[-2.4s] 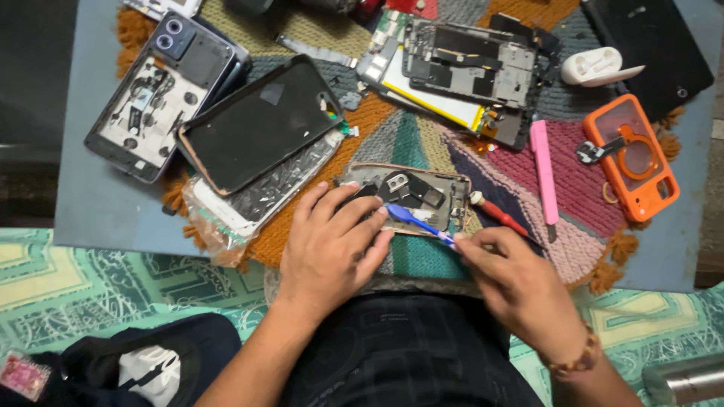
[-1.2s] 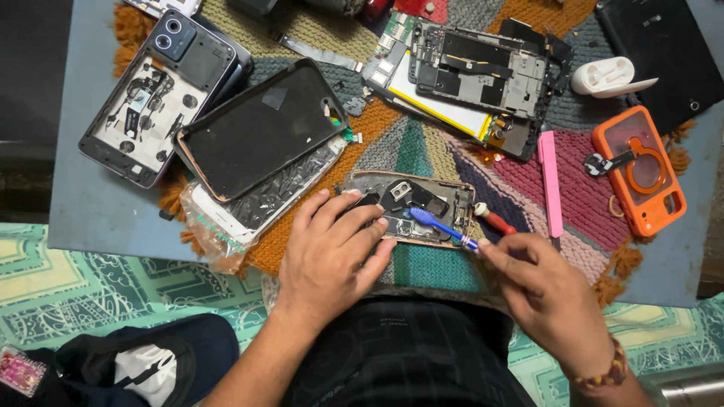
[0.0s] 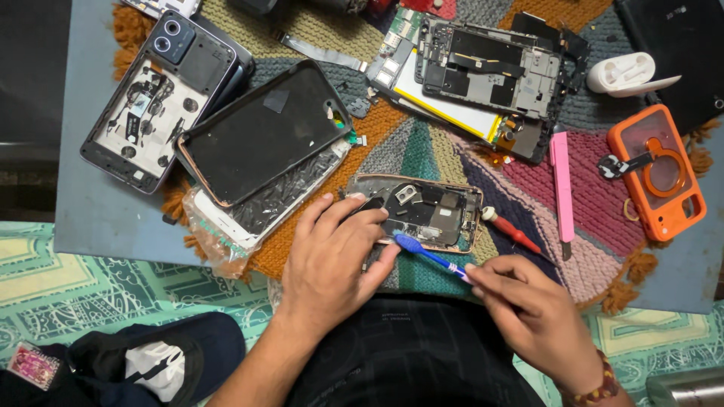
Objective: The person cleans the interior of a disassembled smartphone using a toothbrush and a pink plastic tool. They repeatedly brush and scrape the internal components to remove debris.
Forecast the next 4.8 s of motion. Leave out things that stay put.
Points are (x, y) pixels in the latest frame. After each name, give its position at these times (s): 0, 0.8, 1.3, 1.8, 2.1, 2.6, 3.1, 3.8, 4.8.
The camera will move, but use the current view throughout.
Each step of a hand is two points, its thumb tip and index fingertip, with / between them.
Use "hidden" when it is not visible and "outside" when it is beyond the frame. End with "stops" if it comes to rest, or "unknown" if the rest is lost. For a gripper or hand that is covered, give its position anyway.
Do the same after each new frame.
blue and pink toothbrush: (464, 275) (502, 257) (580, 205) (574, 197) (587, 184) stops
pink utility knife: (562, 190) (562, 190) (562, 190) (562, 190) (561, 191) (614, 256) (476, 307) (465, 298) (459, 290)
narrow phone logic board: (374, 251) (408, 223) (412, 224) (415, 237) (417, 242) (413, 237) (406, 230) (404, 227) (401, 223)
left hand: (393, 248)/(380, 235) (395, 248)/(378, 228) (390, 239)/(380, 222) (388, 244)/(388, 227) (388, 242)/(389, 226) (394, 244)/(388, 229) (394, 242)/(390, 224) stops
right hand: (486, 295)/(469, 270) (510, 271)/(509, 245) (581, 225)/(592, 209) (568, 217)/(581, 207) (553, 215)/(578, 196) (555, 257)/(573, 249) (443, 284)/(455, 274) (435, 277)/(447, 269) (434, 271)/(446, 265)

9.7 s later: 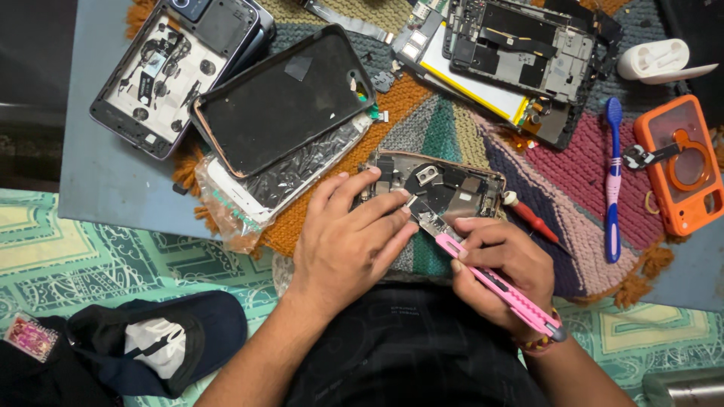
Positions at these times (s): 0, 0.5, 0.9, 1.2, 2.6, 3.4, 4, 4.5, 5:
pink utility knife: (498, 285) (493, 280) (490, 280) (491, 280) (483, 274) (489, 274) (486, 270) (491, 277) (486, 272)
right hand: (452, 264)/(465, 258) (449, 259)/(461, 252) (446, 259)/(459, 254) (445, 259)/(457, 251) (443, 254)/(452, 246) (446, 254)/(456, 245) (447, 249)/(460, 241) stops

